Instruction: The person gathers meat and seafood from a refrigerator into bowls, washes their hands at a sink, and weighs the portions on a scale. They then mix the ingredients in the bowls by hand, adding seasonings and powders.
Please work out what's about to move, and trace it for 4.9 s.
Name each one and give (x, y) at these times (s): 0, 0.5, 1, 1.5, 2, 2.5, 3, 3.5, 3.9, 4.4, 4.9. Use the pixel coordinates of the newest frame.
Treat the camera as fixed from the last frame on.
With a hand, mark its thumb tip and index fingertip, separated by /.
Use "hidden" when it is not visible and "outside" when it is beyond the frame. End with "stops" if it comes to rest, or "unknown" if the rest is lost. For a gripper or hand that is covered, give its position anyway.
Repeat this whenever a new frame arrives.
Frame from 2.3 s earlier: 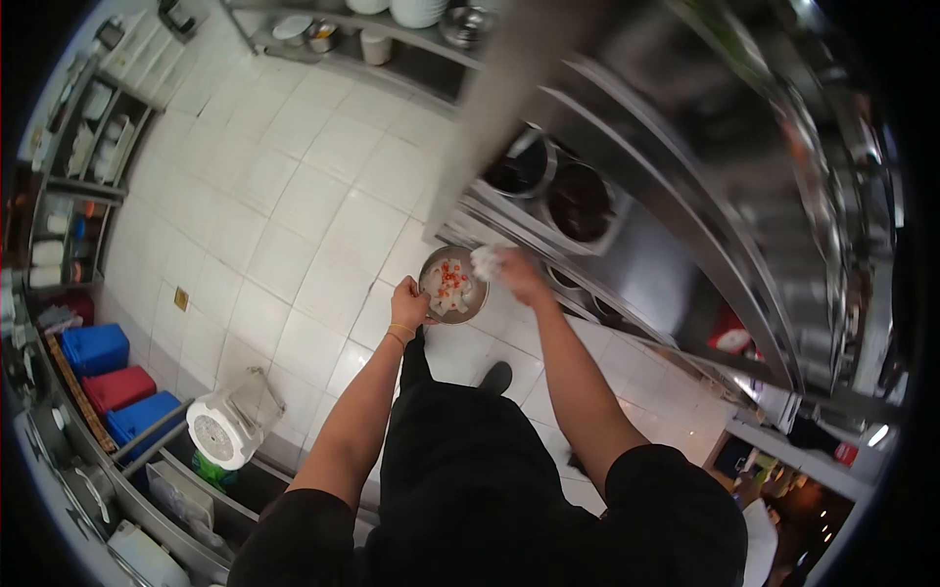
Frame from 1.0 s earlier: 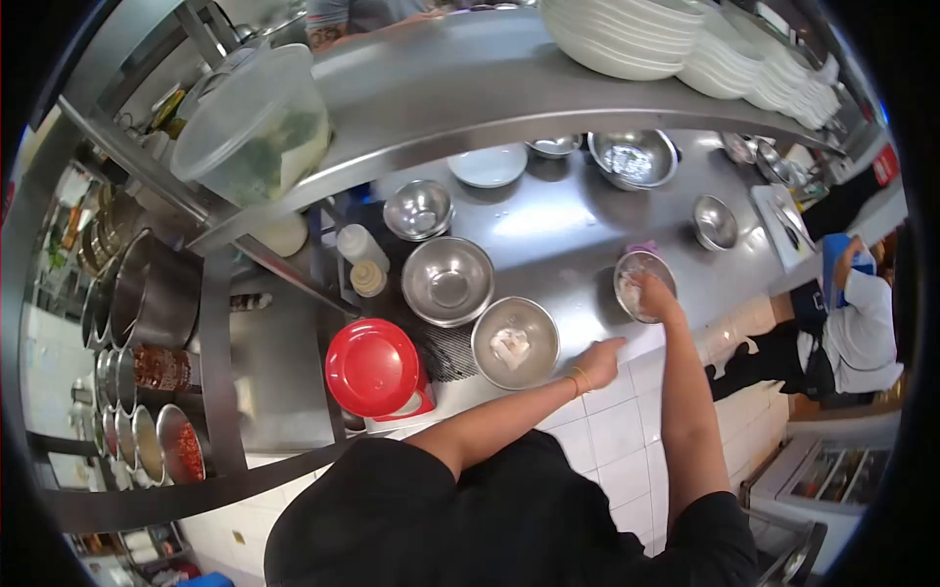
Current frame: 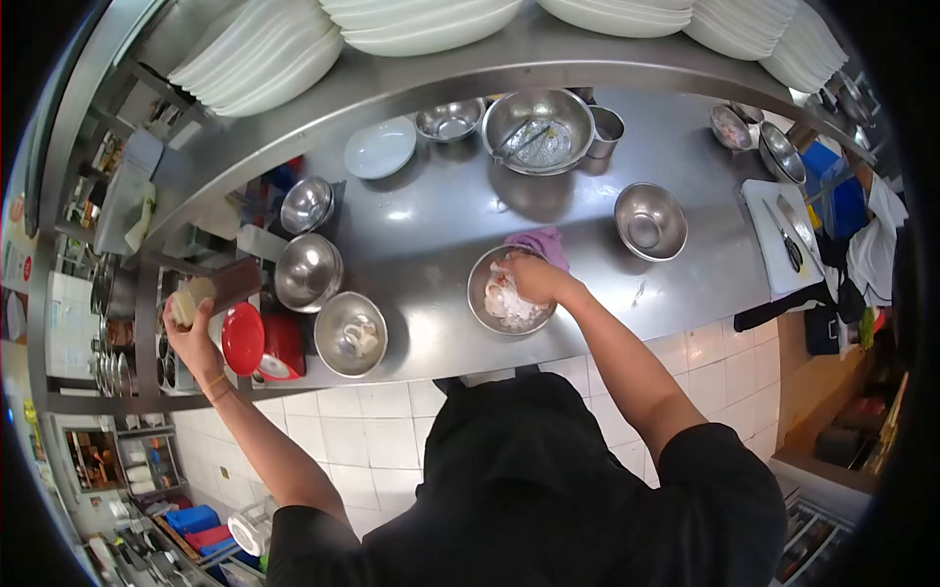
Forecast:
small steel bowl of seasoned meat: (511, 291) (511, 291) (511, 291) (511, 291) (511, 291) (511, 291) (511, 291) (511, 291) (514, 322) (538, 412) (544, 504)
squeeze bottle of brown sauce: (217, 289) (511, 365) (487, 376) (462, 375) (417, 327) (216, 265) (243, 259) (254, 278) stops
left hand: (205, 295)/(185, 283) (513, 318)/(521, 324) (499, 332)/(487, 330) (478, 347)/(468, 327) (405, 354)/(392, 297) (233, 268)/(211, 248) (257, 264)/(241, 252) (431, 283)/(422, 277) (486, 332)/(475, 319) (506, 407)/(493, 403) (518, 503)/(505, 495)
right hand: (520, 280)/(495, 265) (515, 270)/(503, 249) (521, 274)/(506, 250) (529, 281)/(518, 257) (506, 297)/(505, 272) (510, 296)/(513, 283) (504, 300)/(492, 276) (508, 296)/(499, 264) (515, 325)/(505, 312) (542, 411)/(510, 396) (547, 494)/(513, 481)

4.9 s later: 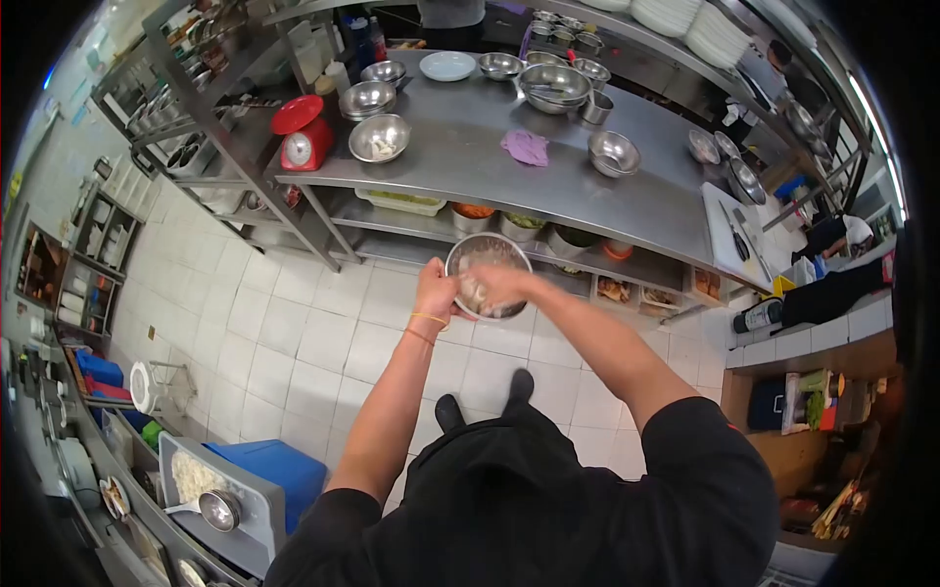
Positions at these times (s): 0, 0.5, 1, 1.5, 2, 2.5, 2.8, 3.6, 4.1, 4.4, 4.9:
small steel bowl of seasoned meat: (488, 276) (633, 314) (685, 328) (685, 324) (663, 322) (636, 317) (674, 326) (714, 281) (705, 205) (696, 206) (699, 190)
left hand: (462, 278)/(452, 267) (605, 314)/(597, 300) (667, 333)/(663, 319) (669, 330)/(662, 317) (641, 324)/(635, 316) (613, 306)/(607, 299) (660, 334)/(656, 319) (704, 278)/(699, 266) (694, 203)/(690, 197) (684, 196)/(681, 188) (687, 185)/(682, 178)
right hand: (487, 301)/(460, 275) (617, 333)/(604, 306) (686, 345)/(676, 312) (679, 332)/(671, 309) (658, 347)/(652, 317) (643, 349)/(636, 324) (666, 324)/(661, 307) (715, 286)/(707, 258) (705, 208)/(698, 191) (691, 215)/(679, 199) (703, 189)/(693, 177)

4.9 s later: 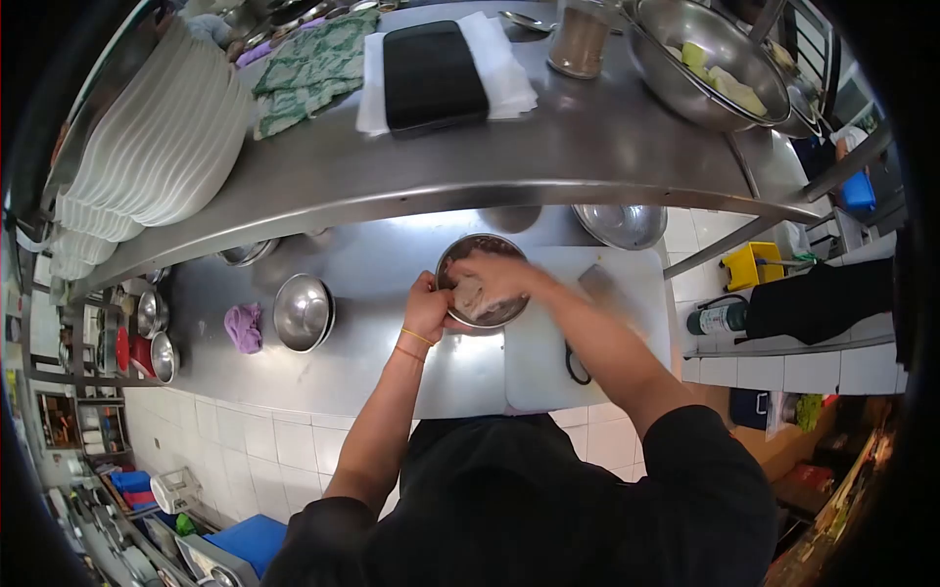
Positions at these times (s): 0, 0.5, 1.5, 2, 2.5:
small steel bowl of seasoned meat: (483, 282) (488, 257) (483, 170) stops
steel bowl with white squid pieces: (163, 357) (163, 357) (163, 357) (214, 360) (211, 470)
left hand: (448, 292)/(440, 279) (457, 260)/(449, 251) (173, 373)/(179, 383) (202, 360)/(206, 357) (207, 474)/(209, 473)
right hand: (470, 296)/(453, 276) (490, 255)/(466, 242) (503, 200)/(505, 183) (302, 349)/(305, 347) (326, 474)/(323, 469)

